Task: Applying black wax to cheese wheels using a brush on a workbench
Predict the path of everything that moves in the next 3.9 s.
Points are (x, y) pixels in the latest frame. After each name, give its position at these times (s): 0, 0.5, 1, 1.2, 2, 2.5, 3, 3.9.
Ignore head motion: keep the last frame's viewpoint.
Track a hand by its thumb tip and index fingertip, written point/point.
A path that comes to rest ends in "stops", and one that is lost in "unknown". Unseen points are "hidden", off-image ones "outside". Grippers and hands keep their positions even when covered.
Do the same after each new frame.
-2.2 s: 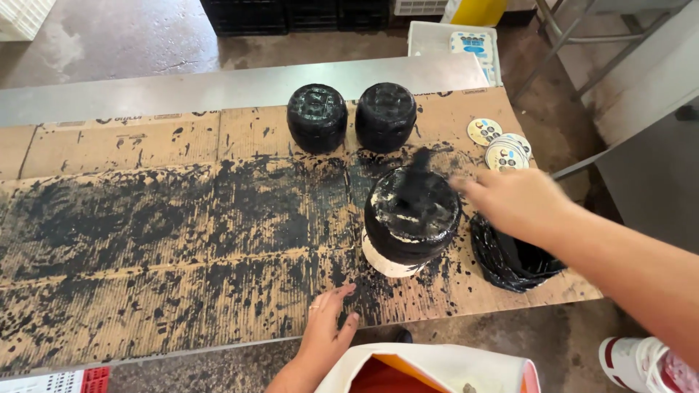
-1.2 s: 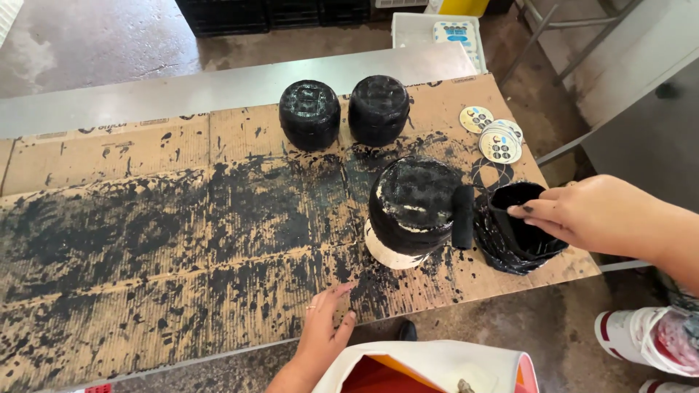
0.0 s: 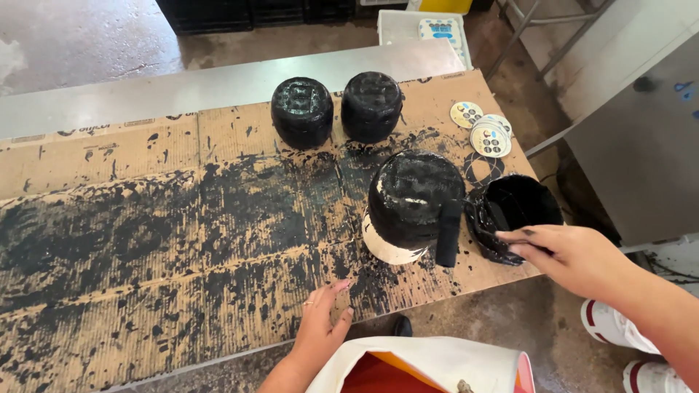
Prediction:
small black paint roller: (449, 233) (397, 211) (415, 161) (404, 165) (391, 170) (390, 138) (435, 143) (434, 185)
left hand: (348, 308)/(349, 283) (358, 311)/(359, 285) (357, 312)/(356, 286) (358, 311)/(353, 286) (371, 307)/(365, 282) (362, 316)/(357, 290) (362, 320)/(357, 293) (366, 314)/(362, 288)
right hand: (519, 250)/(500, 235) (452, 211)/(443, 202) (461, 134)/(453, 136) (449, 129)/(436, 134) (441, 139)/(429, 142) (449, 133)/(463, 137) (479, 139)/(492, 142) (479, 182)/(490, 177)

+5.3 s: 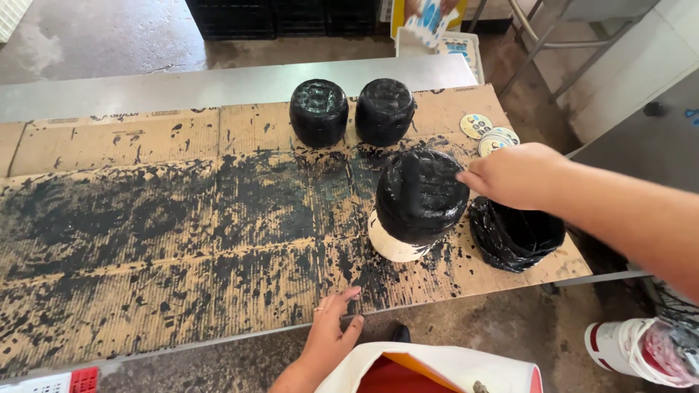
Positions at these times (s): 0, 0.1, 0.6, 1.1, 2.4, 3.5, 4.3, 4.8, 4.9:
small black paint roller: (411, 186) (408, 185) (411, 204) (419, 226) (408, 195) (396, 169) (447, 210) (452, 207) (467, 207)
left hand: (359, 314)/(361, 289) (361, 314)/(363, 289) (354, 317)/(354, 291) (341, 323)/(343, 299) (340, 321)/(342, 297) (360, 317)/(362, 289) (360, 311)/(362, 285) (376, 304)/(376, 278) (378, 303)/(377, 276)
right hand: (459, 177)/(483, 186) (452, 178)/(474, 183) (461, 199)/(484, 207) (497, 238)/(468, 226) (428, 224)/(444, 267) (441, 199)/(440, 216) (506, 231)/(500, 246) (506, 231)/(506, 223) (525, 228)/(519, 225)

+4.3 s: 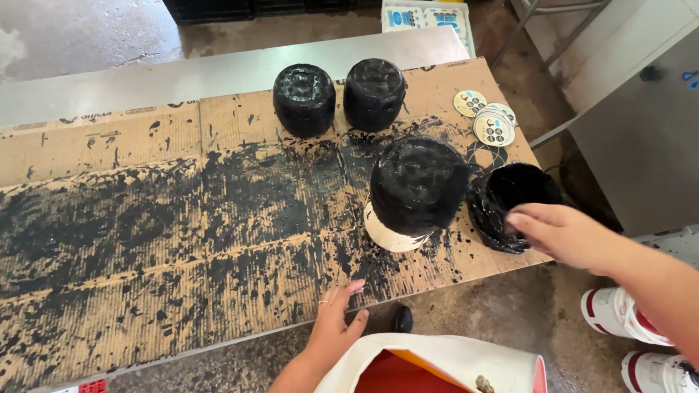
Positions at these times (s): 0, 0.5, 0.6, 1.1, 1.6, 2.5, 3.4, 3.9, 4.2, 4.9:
small black paint roller: (449, 200) (454, 196) (469, 194) (436, 201) (399, 192) (445, 228) (468, 168) (449, 186) (475, 185) (450, 203)
left hand: (364, 309)/(364, 282) (380, 301)/(378, 273) (381, 299)/(379, 272) (399, 295)/(393, 268) (407, 289)/(398, 267) (419, 288)/(411, 265) (421, 287)/(410, 262) (428, 280)/(416, 258) (425, 282)/(413, 259) (427, 286)/(413, 263)
right hand: (512, 220)/(505, 235) (512, 220)/(510, 209) (531, 215)/(523, 211) (491, 210)/(479, 207) (460, 204)/(452, 198) (499, 211)/(513, 220) (513, 192)/(516, 210) (491, 210)/(497, 230) (517, 208)/(521, 226) (486, 230)/(490, 244)

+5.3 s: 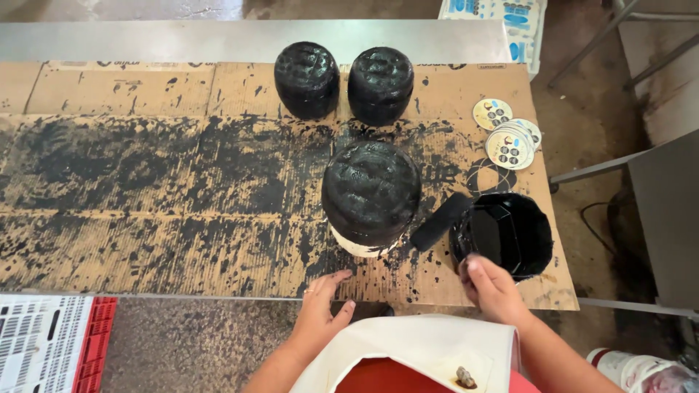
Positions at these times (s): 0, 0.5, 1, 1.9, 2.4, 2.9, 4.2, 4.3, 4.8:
small black paint roller: (440, 222) (502, 237) (493, 236) (508, 207) (417, 209) (416, 206) (308, 161) (321, 158) (319, 167)
left hand: (352, 300)/(350, 272) (359, 299)/(356, 274) (355, 305)/(352, 279) (358, 309)/(358, 282) (332, 306)/(333, 280) (324, 307)/(326, 280) (253, 295)/(263, 268) stops
right hand: (472, 262)/(466, 282) (544, 249)/(557, 259) (525, 240)/(534, 244) (559, 249)/(557, 244) (472, 223)/(468, 214) (464, 216)/(457, 209) (349, 149)/(360, 149) (356, 139)/(373, 138) (346, 126)/(365, 130)

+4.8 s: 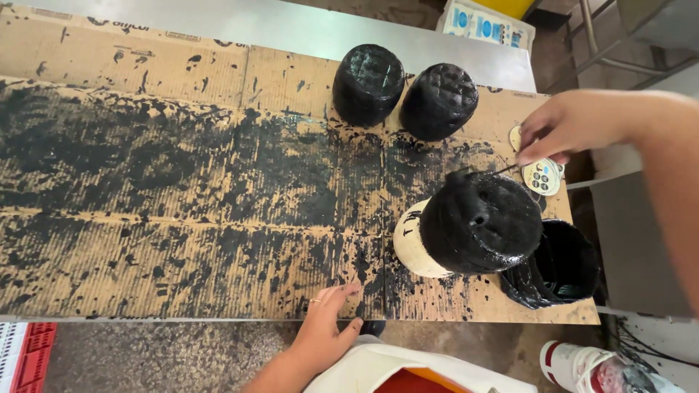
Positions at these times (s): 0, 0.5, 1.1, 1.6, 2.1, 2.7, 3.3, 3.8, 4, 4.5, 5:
small black paint roller: (466, 198) (460, 169) (459, 195) (463, 170) (459, 174) (551, 180) (545, 264) (572, 263) (560, 217) (514, 267) (538, 262)
left hand: (359, 320)/(362, 289) (357, 312)/(356, 279) (365, 305)/(368, 275) (358, 312)/(364, 282) (344, 320)/(350, 282) (355, 315)/(356, 284) (388, 316)/(388, 291) (414, 322)/(407, 295) (436, 329)/(429, 304) (427, 334)/(415, 308) (430, 331)/(421, 308)
right hand: (520, 163)/(536, 169) (515, 142)/(520, 149) (525, 203)/(522, 190) (524, 203)/(517, 188) (504, 206)/(506, 199) (596, 227)/(589, 223) (560, 318)/(546, 306) (575, 308)/(562, 298) (570, 265)/(554, 252) (526, 310)/(508, 299) (540, 311)/(536, 294)

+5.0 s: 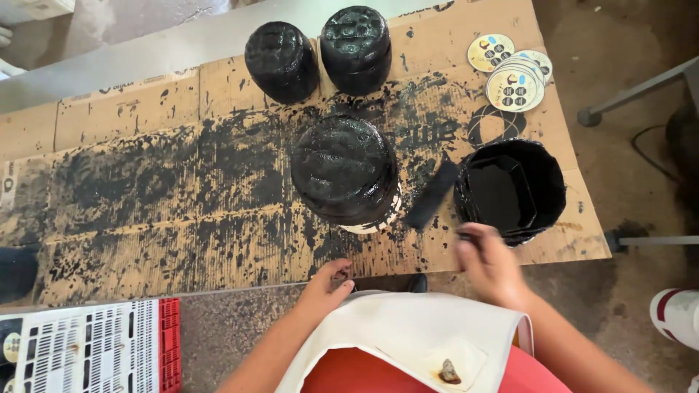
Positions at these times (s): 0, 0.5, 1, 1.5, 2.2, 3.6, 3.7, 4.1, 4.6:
small black paint roller: (431, 195) (418, 220) (516, 205) (492, 196) (492, 196) hidden hidden hidden hidden
black waxed cheese wheel: (344, 169) (344, 169) (344, 169) (344, 169) (347, 168) (209, 89) (214, 84) (224, 73) (222, 77)
left hand: (351, 284)/(349, 264) (342, 287)/(340, 268) (343, 280)/(343, 262) (283, 193)/(305, 192) (277, 168)/(322, 176) (161, 68)/(184, 84) (163, 60)/(189, 79) (173, 46)/(197, 60) (141, 140)/(155, 139)
right hand: (464, 249)/(461, 231) (441, 263)/(446, 248) (522, 264)/(529, 254) (495, 276)/(515, 257) (397, 146)/(384, 161) (252, 103)/(248, 110) (255, 99)/(251, 104) (259, 95)/(256, 98) (240, 161)/(244, 169)

